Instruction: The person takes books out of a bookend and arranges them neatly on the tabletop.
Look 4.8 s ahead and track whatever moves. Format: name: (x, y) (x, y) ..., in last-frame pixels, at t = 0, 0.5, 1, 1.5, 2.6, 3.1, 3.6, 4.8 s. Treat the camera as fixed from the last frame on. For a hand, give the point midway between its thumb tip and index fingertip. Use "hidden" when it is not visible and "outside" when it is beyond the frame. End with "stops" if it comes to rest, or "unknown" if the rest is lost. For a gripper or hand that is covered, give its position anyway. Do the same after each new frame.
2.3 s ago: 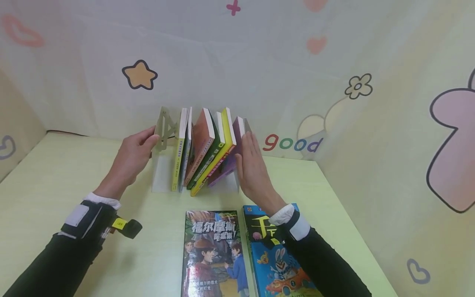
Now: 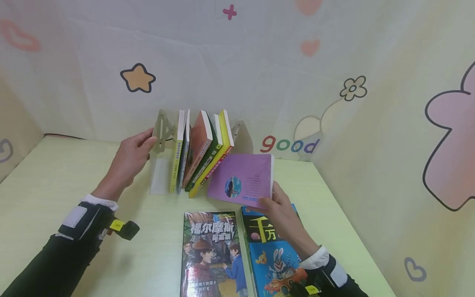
purple book: (241, 179) (251, 182) (258, 198) (241, 214) (207, 230) (200, 230) (190, 229) (176, 218)
right hand: (258, 183) (271, 185) (282, 196) (267, 202) (239, 209) (231, 209) (223, 208) (209, 202)

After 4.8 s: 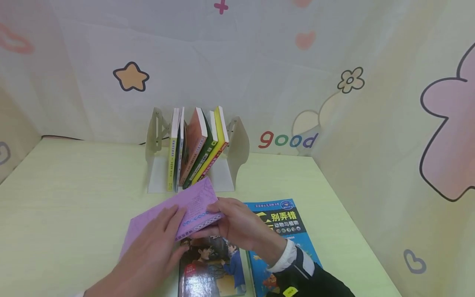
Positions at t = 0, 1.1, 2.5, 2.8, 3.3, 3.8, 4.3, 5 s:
purple book: (172, 216) (173, 206) (119, 235) (118, 238) (132, 239) (138, 244) (135, 248) (132, 251)
left hand: (193, 220) (170, 212) (116, 212) (117, 214) (135, 218) (142, 227) (140, 234) (131, 242)
right hand: (205, 199) (211, 183) (245, 131) (245, 133) stops

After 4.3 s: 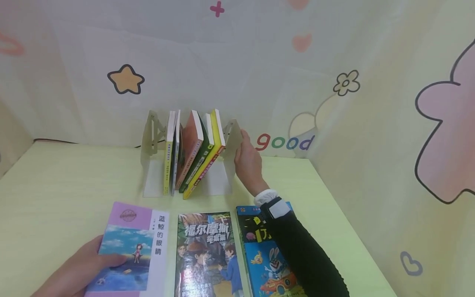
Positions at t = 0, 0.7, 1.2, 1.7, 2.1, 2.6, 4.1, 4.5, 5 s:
left hand: (135, 239) (126, 247) (121, 252) (117, 253) (116, 252) (117, 251) (188, 141) (184, 141) (184, 134)

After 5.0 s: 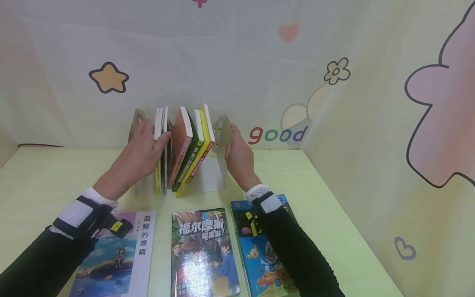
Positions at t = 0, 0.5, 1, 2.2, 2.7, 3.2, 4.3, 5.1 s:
yellow and white book with Ferris wheel cover: (158, 152) (158, 151) (156, 153) (148, 173) (141, 182) (137, 184) (117, 222) (135, 238)
left hand: (172, 131) (170, 131) (167, 139) (153, 177) (139, 191) (127, 194) (93, 225) (109, 224)

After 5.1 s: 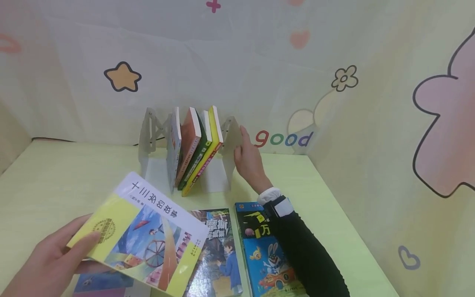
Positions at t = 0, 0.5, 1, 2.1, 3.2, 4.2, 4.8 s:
yellow and white book with Ferris wheel cover: (141, 234) (160, 233) (180, 232) (200, 232) (215, 219) (180, 233) (171, 243)
left hand: (118, 218) (139, 206) (161, 195) (186, 188) (158, 204) (169, 211) (169, 219)
right hand: (242, 137) (240, 156) (241, 170) (215, 211) (228, 198) (200, 214) (192, 221)

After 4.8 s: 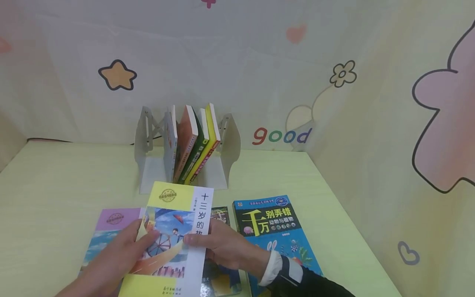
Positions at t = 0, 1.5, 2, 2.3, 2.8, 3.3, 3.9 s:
yellow and white book with Ferris wheel cover: (168, 243) (106, 246) (95, 249) (91, 252) (98, 253) (102, 256) (114, 254)
left hand: (167, 218) (104, 220) (94, 220) (91, 225) (98, 230) (107, 236) (110, 246)
right hand: (190, 221) (242, 149) (240, 134) stops

